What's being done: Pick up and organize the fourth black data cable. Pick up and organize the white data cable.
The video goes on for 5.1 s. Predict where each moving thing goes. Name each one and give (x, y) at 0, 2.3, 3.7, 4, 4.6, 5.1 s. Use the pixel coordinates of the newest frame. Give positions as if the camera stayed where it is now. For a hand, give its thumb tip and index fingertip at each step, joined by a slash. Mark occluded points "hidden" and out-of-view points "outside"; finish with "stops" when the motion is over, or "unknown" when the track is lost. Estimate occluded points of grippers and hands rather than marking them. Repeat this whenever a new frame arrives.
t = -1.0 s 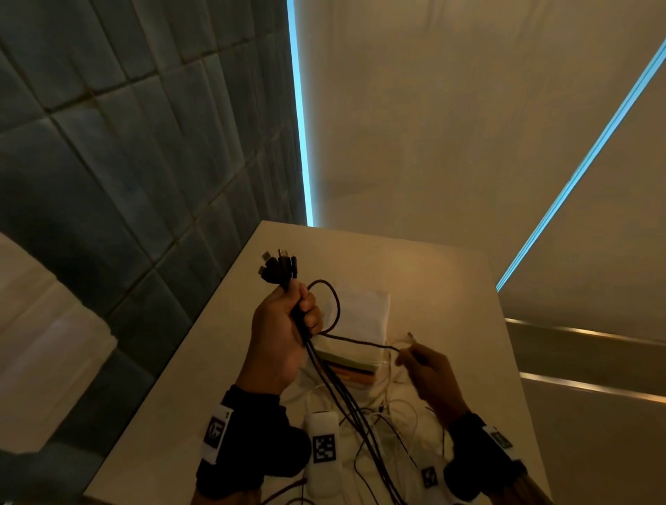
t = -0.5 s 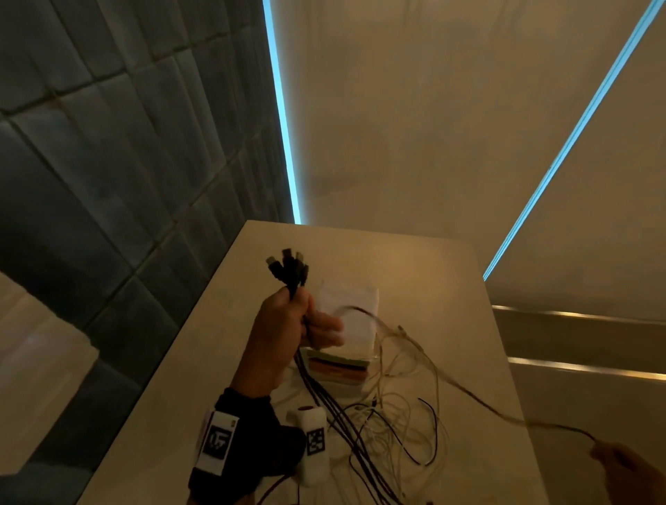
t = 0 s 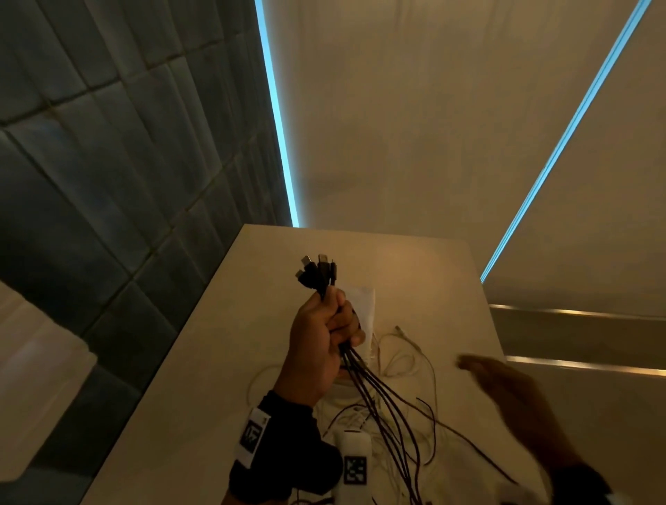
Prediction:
bundle of black data cables: (347, 354) (336, 353) (354, 359) (345, 346) (311, 357) (318, 350)
white data cable: (387, 443) (387, 443) (372, 325) (361, 327) (343, 365) (323, 325)
left hand: (335, 288)/(342, 304) (324, 268)/(330, 292) (359, 290)/(367, 315) (338, 281)/(349, 307) (287, 279)/(298, 298) (302, 283)/(322, 294)
right hand: (470, 364)/(457, 360) outside/(440, 488) (377, 312)/(373, 309) (362, 330)/(362, 340) (368, 378)/(368, 394) (340, 334)/(342, 352)

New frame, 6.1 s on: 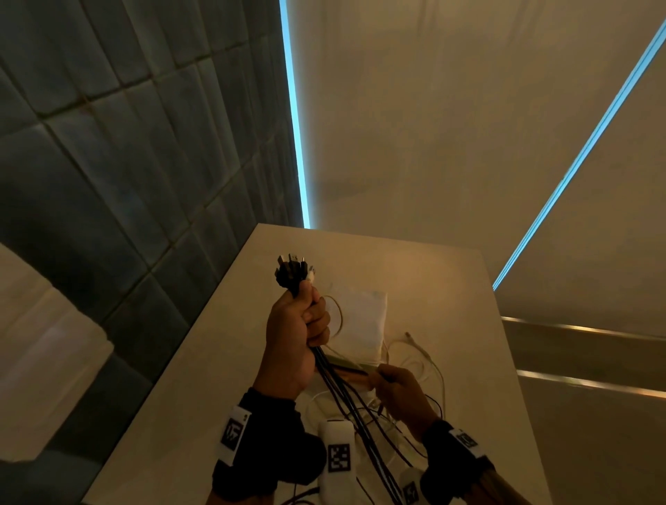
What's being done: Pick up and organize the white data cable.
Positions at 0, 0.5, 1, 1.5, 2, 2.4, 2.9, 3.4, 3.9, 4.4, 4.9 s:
bundle of black data cables: (319, 357) (323, 349) (332, 345) (314, 355) (321, 350) (322, 347) (310, 349) (312, 349) (320, 349) (311, 352) (307, 352)
white data cable: (339, 325) (336, 308) (353, 311) (334, 313) (323, 307) (341, 310) (329, 308) (332, 290) (334, 306) (328, 303) (328, 306)
left hand: (305, 282)/(314, 299) (306, 279)/(320, 296) (312, 278)/(323, 295) (295, 280)/(305, 297) (303, 285)/(318, 298) (303, 280)/(311, 295) (290, 281)/(297, 298) (296, 283)/(305, 300) (297, 279)/(304, 294) (290, 277)/(294, 296) (291, 285)/(298, 302)
right hand: (373, 373)/(373, 389) (346, 318)/(345, 328) (351, 342)/(349, 355) (364, 378)/(365, 391) (336, 315)/(334, 327) (340, 340)/(337, 348) (358, 384)/(361, 392) (362, 303)/(357, 309) (334, 339)/(332, 346) (339, 356)/(336, 368) (352, 306)/(350, 315)

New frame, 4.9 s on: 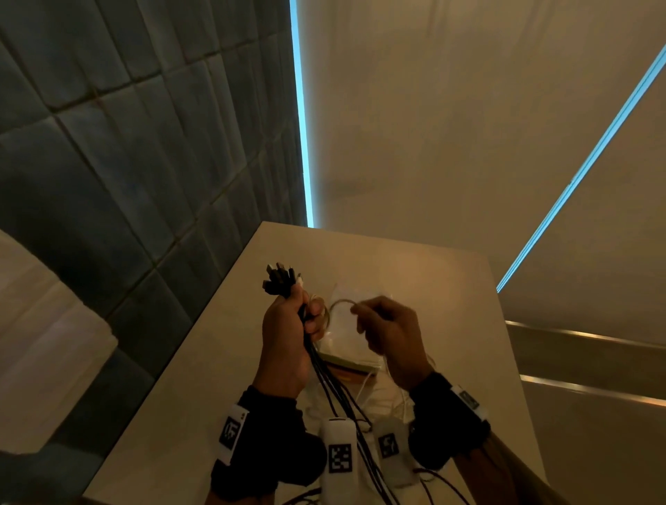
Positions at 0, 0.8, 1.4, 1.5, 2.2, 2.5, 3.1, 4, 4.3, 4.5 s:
left hand: (298, 285)/(305, 302) (301, 278)/(307, 296) (301, 278)/(308, 298) (300, 280)/(306, 301) (298, 273)/(305, 288) (296, 273)/(303, 291) (297, 284)/(306, 300) (305, 274)/(310, 293) (296, 274)/(302, 293) (293, 279)/(298, 296)
right hand: (359, 308)/(356, 316) (342, 356)/(341, 369) (361, 343)/(357, 358) (362, 317)/(357, 327) (337, 331)/(335, 355) (344, 338)/(340, 355) (359, 289)/(354, 297) (347, 352)/(343, 366) (350, 360)/(353, 375) (354, 326)/(351, 336)

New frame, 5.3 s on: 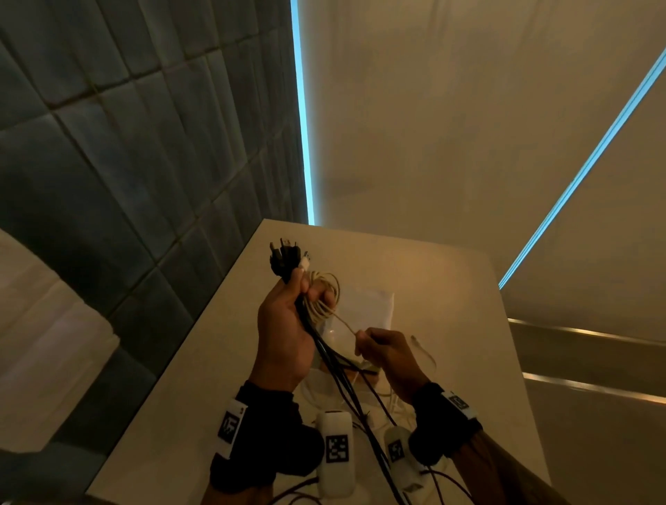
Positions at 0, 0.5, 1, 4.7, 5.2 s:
bundle of black data cables: (319, 344) (319, 347) (319, 351) (362, 351) (340, 357)
white data cable: (327, 294) (329, 294) (333, 293) (380, 313) (375, 314)
left hand: (297, 271)/(305, 289) (294, 271)/(301, 292) (315, 287)/(326, 301) (349, 281)/(353, 302) (336, 291)/(354, 300)
right hand: (357, 330)/(360, 354) (360, 347)/(370, 376) (358, 300)/(353, 310) (451, 362)/(440, 352) (470, 345)/(463, 348)

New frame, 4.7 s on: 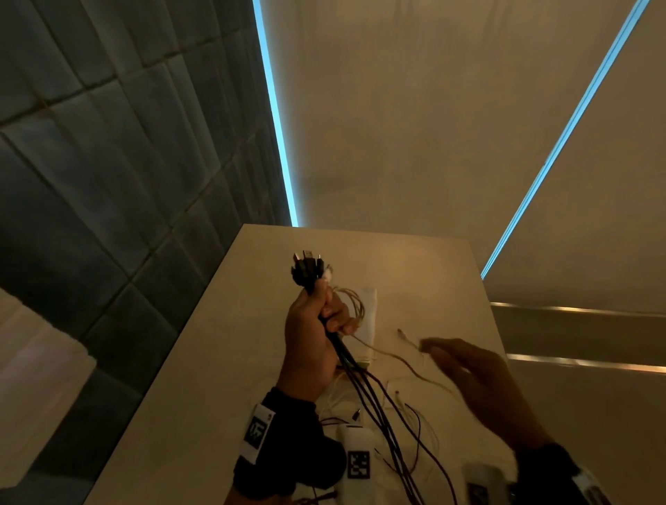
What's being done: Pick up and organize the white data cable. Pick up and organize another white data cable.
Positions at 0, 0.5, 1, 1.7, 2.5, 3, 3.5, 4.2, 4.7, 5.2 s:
bundle of black data cables: (340, 350) (319, 358) (315, 344) (316, 349) (375, 332) (318, 347) (329, 350) (335, 356) (343, 353) (322, 371)
white data cable: (356, 310) (352, 312) (332, 316) (345, 315) (379, 340) (330, 357) (346, 367) (372, 385) (356, 384) (338, 382)
white data cable: (414, 345) (414, 345) (414, 345) (414, 345) (414, 345) (414, 345) (414, 345) (396, 320) (344, 324) (330, 376)
left hand: (324, 281)/(328, 302) (312, 292)/(330, 300) (290, 277)/(296, 297) (305, 286)/(324, 290) (358, 273)/(372, 299) unknown
right hand: (430, 352)/(418, 344) (447, 334)/(441, 337) (557, 431)/(567, 441) (405, 340)/(400, 349) (380, 372)/(380, 388) (568, 502)/outside (448, 380)/(455, 395) (405, 316)/(395, 318) (356, 333)/(351, 341) (344, 376)/(333, 383)

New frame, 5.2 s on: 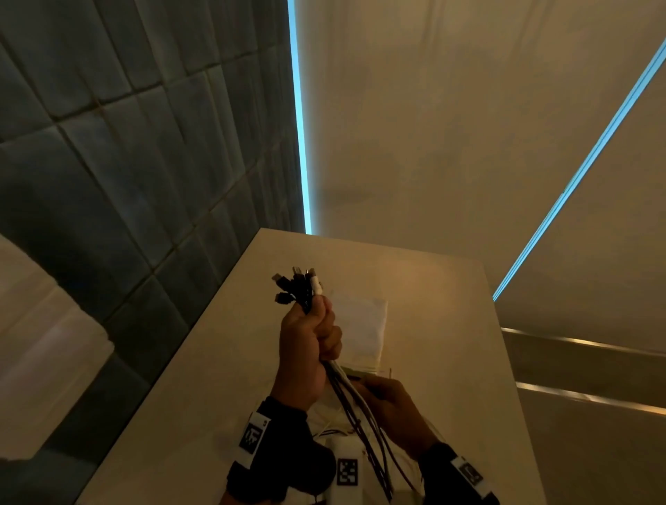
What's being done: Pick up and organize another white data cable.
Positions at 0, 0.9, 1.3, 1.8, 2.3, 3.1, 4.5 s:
bundle of black data cables: (333, 375) (326, 356) (328, 363) (311, 362) (307, 358) (307, 362) (315, 361)
white data cable: (346, 377) (340, 346) (343, 332) (326, 352) (325, 309) (322, 323) (327, 317)
left hand: (318, 297)/(325, 311) (314, 292)/(326, 304) (318, 293)/(323, 309) (301, 291)/(305, 308) (296, 293)/(311, 299) (295, 295)/(300, 309) (297, 294)/(299, 312)
right hand: (352, 383)/(341, 390) (348, 352)/(350, 365) (348, 366)/(349, 381) (363, 388)/(364, 403) (341, 317)/(343, 330) (354, 389)/(355, 403) (345, 374)/(359, 395)

